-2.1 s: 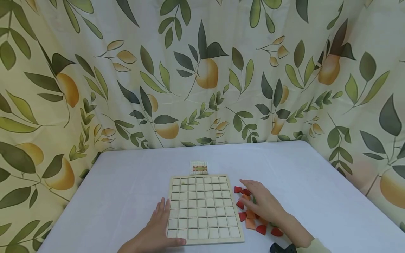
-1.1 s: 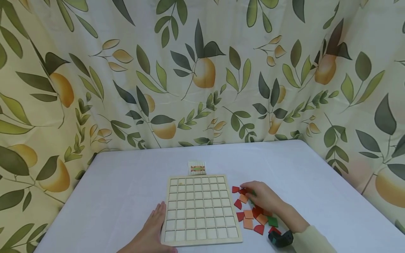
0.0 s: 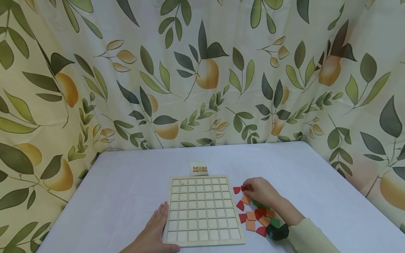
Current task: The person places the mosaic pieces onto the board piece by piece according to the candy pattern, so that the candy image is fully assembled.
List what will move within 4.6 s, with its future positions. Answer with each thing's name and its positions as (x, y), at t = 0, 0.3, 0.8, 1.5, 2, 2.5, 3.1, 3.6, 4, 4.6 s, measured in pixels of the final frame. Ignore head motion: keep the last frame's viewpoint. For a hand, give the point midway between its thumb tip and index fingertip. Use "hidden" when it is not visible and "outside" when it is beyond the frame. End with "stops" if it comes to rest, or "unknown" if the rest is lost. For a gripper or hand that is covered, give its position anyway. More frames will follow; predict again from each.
red quarter-circle mosaic piece: (244, 189) (244, 188) (245, 189) (244, 190) (239, 190) (233, 194) (228, 195) stops
right hand: (248, 190) (248, 190) (250, 187) (250, 189) (245, 190) (239, 193) (234, 195) stops

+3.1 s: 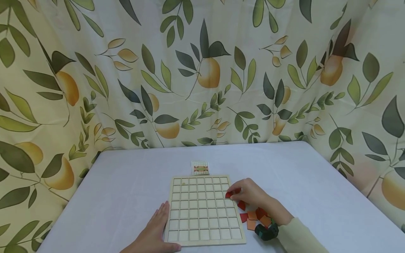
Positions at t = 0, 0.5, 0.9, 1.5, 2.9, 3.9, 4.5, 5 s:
orange square mosaic piece: hidden hidden hidden hidden (254, 189) (254, 190) (249, 191) (241, 193)
right hand: (235, 195) (234, 194) (234, 193) (235, 193) (257, 189) (260, 190) (255, 190) (246, 193)

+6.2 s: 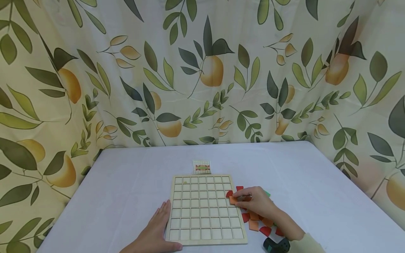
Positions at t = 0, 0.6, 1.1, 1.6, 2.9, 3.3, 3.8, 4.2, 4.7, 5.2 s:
right hand: (240, 200) (240, 201) (239, 202) (239, 202) (239, 202) (244, 193) (246, 187) (245, 188) (246, 190) (246, 192)

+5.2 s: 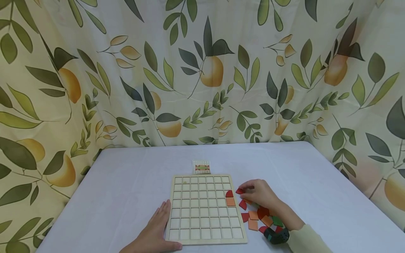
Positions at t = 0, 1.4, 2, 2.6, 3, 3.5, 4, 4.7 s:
red quarter-circle mosaic piece: (239, 191) (240, 196) (236, 204) (235, 208) stops
right hand: (246, 191) (246, 194) (243, 203) (241, 209) stops

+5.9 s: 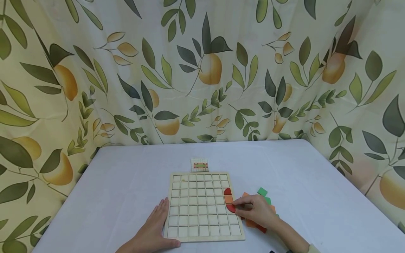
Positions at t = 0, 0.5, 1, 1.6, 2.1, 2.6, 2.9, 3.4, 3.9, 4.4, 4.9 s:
red quarter-circle mosaic piece: hidden hidden (241, 202) (240, 201) (240, 199) (240, 198) (240, 198) (239, 197) (237, 194) (230, 192) (225, 191)
right hand: (241, 208) (241, 208) (245, 204) (246, 201) (244, 200) (243, 198) (243, 199) (243, 198) (241, 195) (234, 193) (229, 191)

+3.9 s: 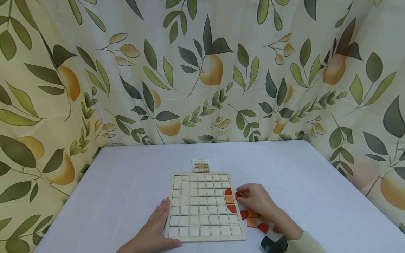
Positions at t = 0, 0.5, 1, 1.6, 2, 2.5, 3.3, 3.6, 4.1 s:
red quarter-circle mosaic piece: (238, 195) (231, 193) (226, 191) (220, 191) stops
right hand: (242, 195) (235, 193) (230, 191) (224, 191) (224, 191) (224, 191) (223, 191) (229, 189) (242, 189)

